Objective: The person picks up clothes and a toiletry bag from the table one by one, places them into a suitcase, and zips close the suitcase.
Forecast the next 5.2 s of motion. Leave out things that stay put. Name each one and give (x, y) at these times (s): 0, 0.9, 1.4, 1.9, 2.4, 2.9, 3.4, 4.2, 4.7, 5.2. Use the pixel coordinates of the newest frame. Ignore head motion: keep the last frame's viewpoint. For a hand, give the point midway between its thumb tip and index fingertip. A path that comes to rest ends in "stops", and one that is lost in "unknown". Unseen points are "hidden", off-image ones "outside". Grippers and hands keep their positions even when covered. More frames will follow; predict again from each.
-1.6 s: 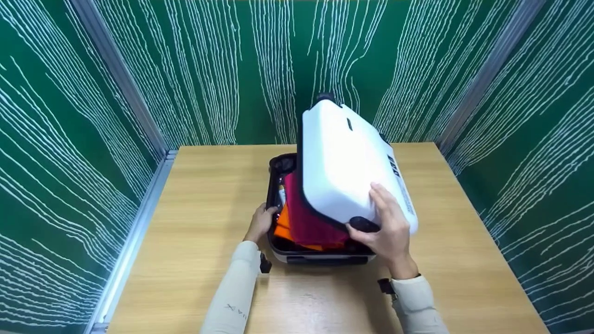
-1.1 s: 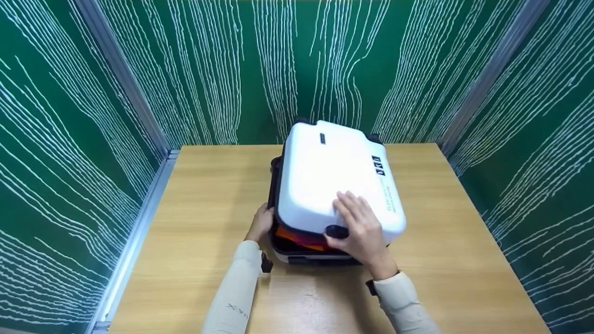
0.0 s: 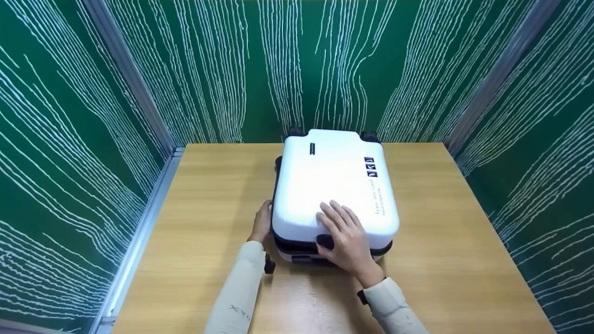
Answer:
left hand: (287, 202) (288, 206) (285, 214) (288, 212) (284, 217) (279, 206) (321, 209) (335, 221) stops
right hand: (329, 226) (329, 236) (348, 225) (411, 219) (405, 231) (405, 231) (405, 231) (406, 233) (409, 241) (406, 259)

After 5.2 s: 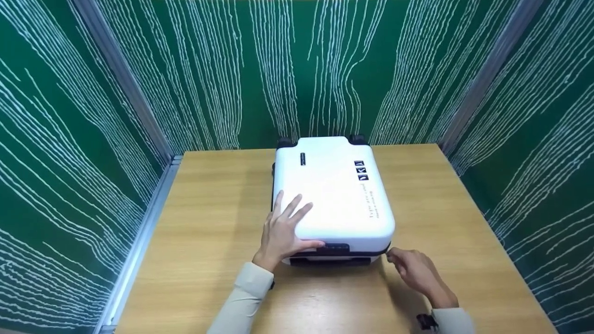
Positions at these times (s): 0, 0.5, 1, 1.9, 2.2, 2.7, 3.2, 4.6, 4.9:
white hard-shell suitcase: (331, 198) (336, 192) (333, 190) (332, 191) (332, 191) (331, 189) (332, 183) (332, 186) (332, 188)
left hand: (330, 222) (341, 217) (354, 217) (328, 229) (329, 229) (333, 225) (348, 219) (321, 191) (332, 200)
right hand: (403, 258) (405, 245) (411, 220) (411, 212) (410, 213) (399, 223) (385, 226) (390, 223) (399, 217)

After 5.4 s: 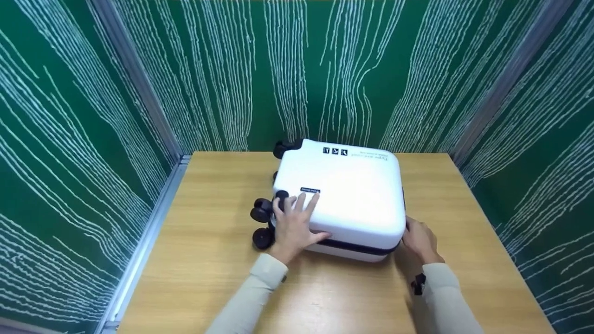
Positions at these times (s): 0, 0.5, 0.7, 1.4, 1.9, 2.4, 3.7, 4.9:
left hand: (337, 212) (331, 208) (332, 207) (335, 205) (335, 204) (336, 204) (307, 228) (320, 228)
right hand: (410, 219) (412, 220) (413, 227) (415, 236) (416, 244) (416, 246) (413, 232) (351, 246)

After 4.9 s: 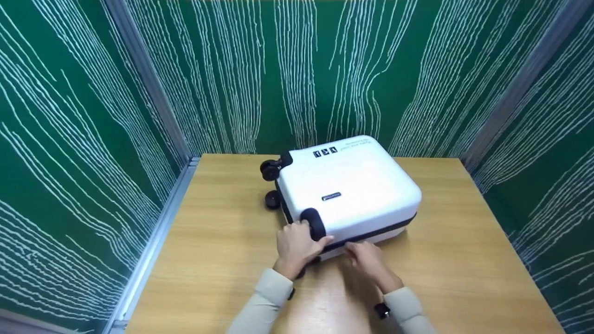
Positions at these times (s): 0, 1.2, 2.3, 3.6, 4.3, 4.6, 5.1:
white hard-shell suitcase: (344, 195) (329, 199) (330, 199) (332, 196) stops
left hand: (327, 232) (366, 252) (286, 217) (302, 225) stops
right hand: (358, 251) (391, 241) (393, 240) (398, 243) (403, 251) (405, 254) (406, 258)

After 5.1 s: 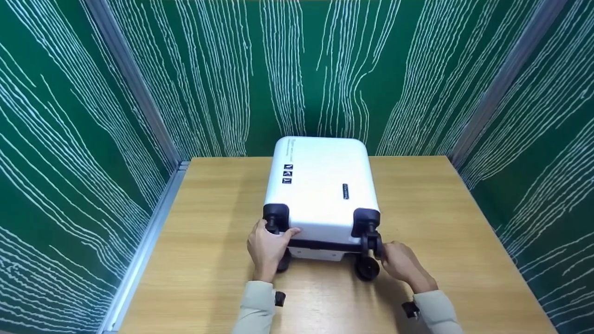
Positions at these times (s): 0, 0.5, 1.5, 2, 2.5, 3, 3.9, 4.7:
left hand: (297, 224) (297, 224) (309, 236) (342, 260) (362, 267) (327, 223) unknown
right hand: (397, 255) (385, 259) (357, 252) (375, 244) (391, 237) (391, 238) (392, 244) (407, 256)

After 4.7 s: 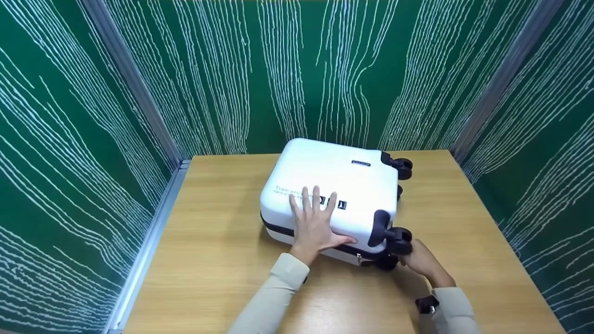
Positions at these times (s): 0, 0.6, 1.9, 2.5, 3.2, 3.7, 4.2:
left hand: (356, 214) (324, 201) (330, 207) unknown
right hand: (409, 251) (413, 250) (414, 225) (414, 237) (412, 237) (412, 234) (395, 254)

